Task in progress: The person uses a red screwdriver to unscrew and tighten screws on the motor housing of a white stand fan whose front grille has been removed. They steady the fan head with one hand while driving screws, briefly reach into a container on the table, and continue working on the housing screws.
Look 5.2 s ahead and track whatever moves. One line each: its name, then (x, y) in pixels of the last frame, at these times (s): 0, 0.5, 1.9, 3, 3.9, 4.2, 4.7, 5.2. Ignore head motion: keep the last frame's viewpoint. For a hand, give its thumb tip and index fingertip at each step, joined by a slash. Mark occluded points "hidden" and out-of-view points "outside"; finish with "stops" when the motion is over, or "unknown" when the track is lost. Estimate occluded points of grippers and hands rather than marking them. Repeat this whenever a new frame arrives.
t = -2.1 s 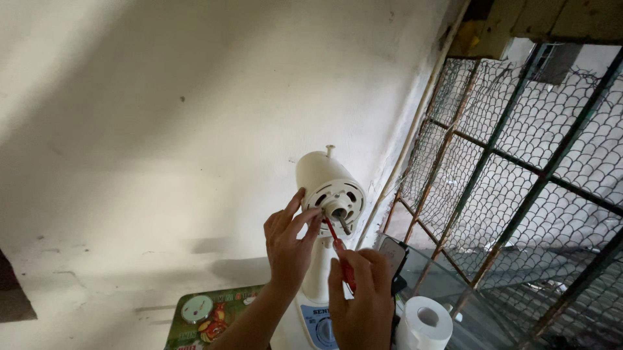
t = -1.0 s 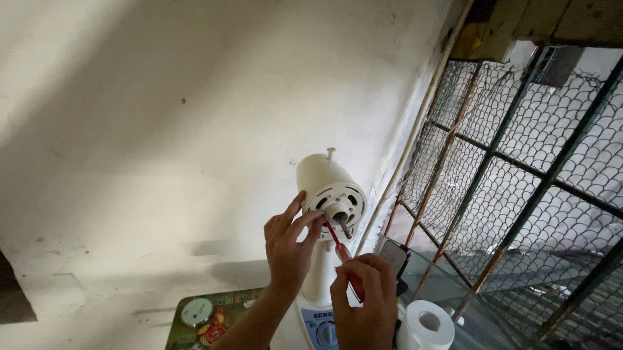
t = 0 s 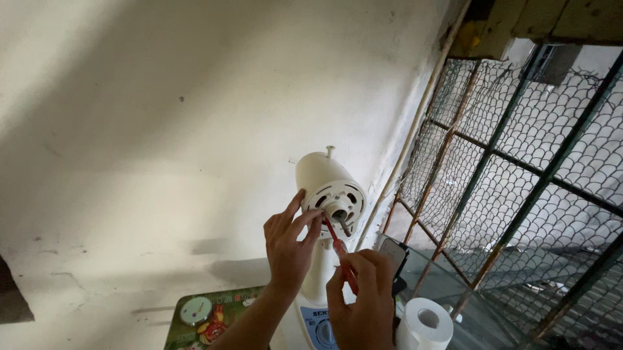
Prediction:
left hand: (321, 220)/(316, 214) (323, 220)/(318, 213) (321, 222)/(317, 212) (322, 218)/(314, 208) (323, 200)/(315, 170) (319, 204)/(313, 171) (320, 219)/(313, 174) (320, 217)/(312, 173)
right hand: (338, 269)/(346, 257) (344, 268)/(349, 258) (341, 263)/(350, 254) (341, 264)/(347, 254) (346, 265)/(349, 256) (337, 272)/(360, 258) (347, 265)/(352, 261) (335, 271)/(354, 255)

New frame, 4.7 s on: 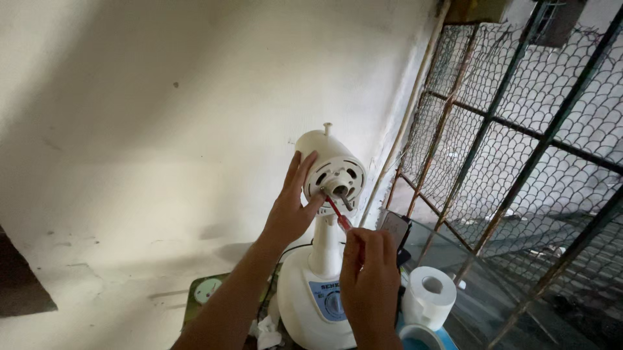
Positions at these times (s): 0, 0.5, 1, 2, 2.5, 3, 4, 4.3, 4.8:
right hand: (351, 240)/(356, 235) (340, 245)/(358, 229) (346, 240)/(351, 235) (340, 246)/(339, 219) (340, 241)/(351, 227) (342, 239)/(356, 224) (341, 236)/(362, 221) (339, 241)/(357, 222) (341, 234)/(348, 221)

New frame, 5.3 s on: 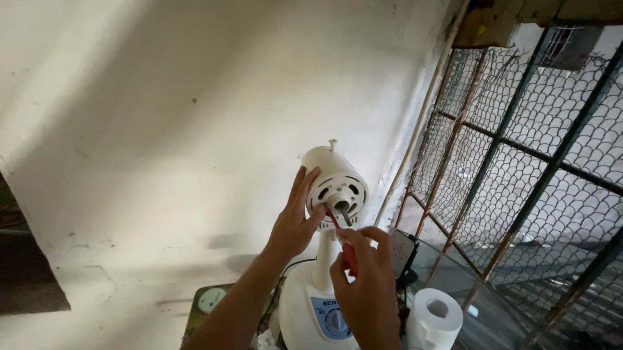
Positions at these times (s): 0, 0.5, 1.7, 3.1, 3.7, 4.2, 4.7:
red screwdriver: (343, 239) (342, 238) outside outside outside outside outside
small metal screw: hidden hidden hidden hidden hidden (394, 319) (377, 311)
left hand: (323, 208)/(315, 168) (321, 206)/(314, 167) outside outside outside (379, 321)/(386, 314) (363, 308)/(369, 299)
right hand: (338, 256)/(341, 231) (342, 248)/(347, 237) outside outside outside outside outside

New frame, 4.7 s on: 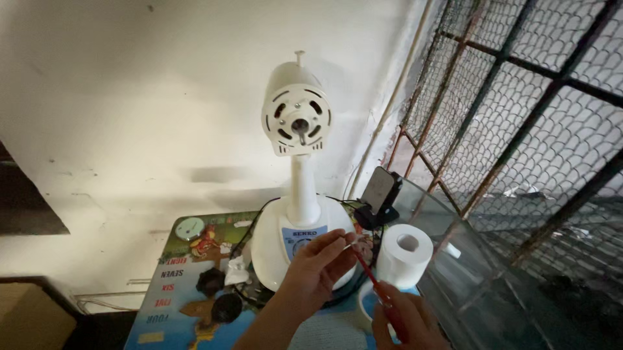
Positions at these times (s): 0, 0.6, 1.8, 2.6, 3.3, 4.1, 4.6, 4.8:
red screwdriver: (379, 289) (367, 266) (356, 208) (359, 192) (355, 178) stops
small metal screw: (349, 245) hidden (329, 159) (340, 146) (338, 139) stops
left hand: (336, 242)/(343, 234) (337, 211)/(348, 212) (321, 163)/(333, 160) (329, 150)/(335, 147) (330, 145)/(342, 142) (326, 153)/(336, 146) stops
right hand: (380, 312)/(383, 284) (361, 268)/(366, 250) (363, 226)/(372, 208) (358, 209)/(365, 195) (352, 194)/(361, 181) (358, 196)/(364, 183) stops

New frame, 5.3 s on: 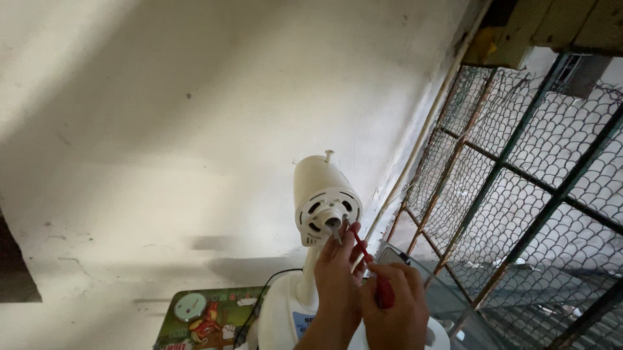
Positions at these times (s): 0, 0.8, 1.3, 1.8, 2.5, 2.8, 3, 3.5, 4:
left hand: (348, 235)/(349, 225) (348, 236)/(347, 226) (343, 234)/(345, 225) (334, 244)/(319, 222) (346, 227)/(330, 213) stops
right hand: (371, 281)/(375, 268) (367, 281)/(372, 268) (368, 281)/(373, 256) (367, 276)/(382, 268) (370, 278)/(385, 270) (368, 278)/(384, 266) (371, 274)/(387, 255) (376, 268)/(393, 249) (374, 271)/(389, 259)

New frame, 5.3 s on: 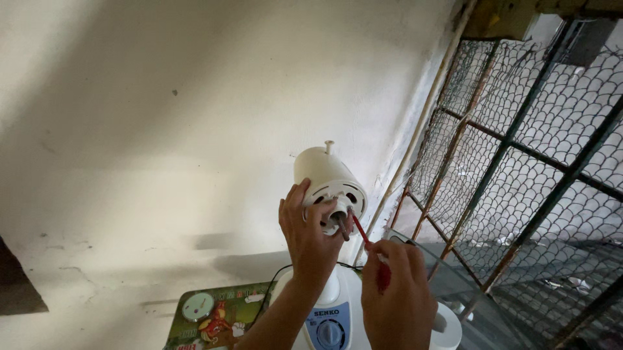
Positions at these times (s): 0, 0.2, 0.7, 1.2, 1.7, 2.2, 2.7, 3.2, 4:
right hand: (371, 257)/(378, 249) (372, 262)/(374, 253) (370, 264)/(373, 250) (372, 273)/(377, 261) (369, 272)/(374, 261) (373, 270)/(379, 259) (374, 273)/(378, 263) (374, 276)/(377, 263) (377, 279)/(378, 267)

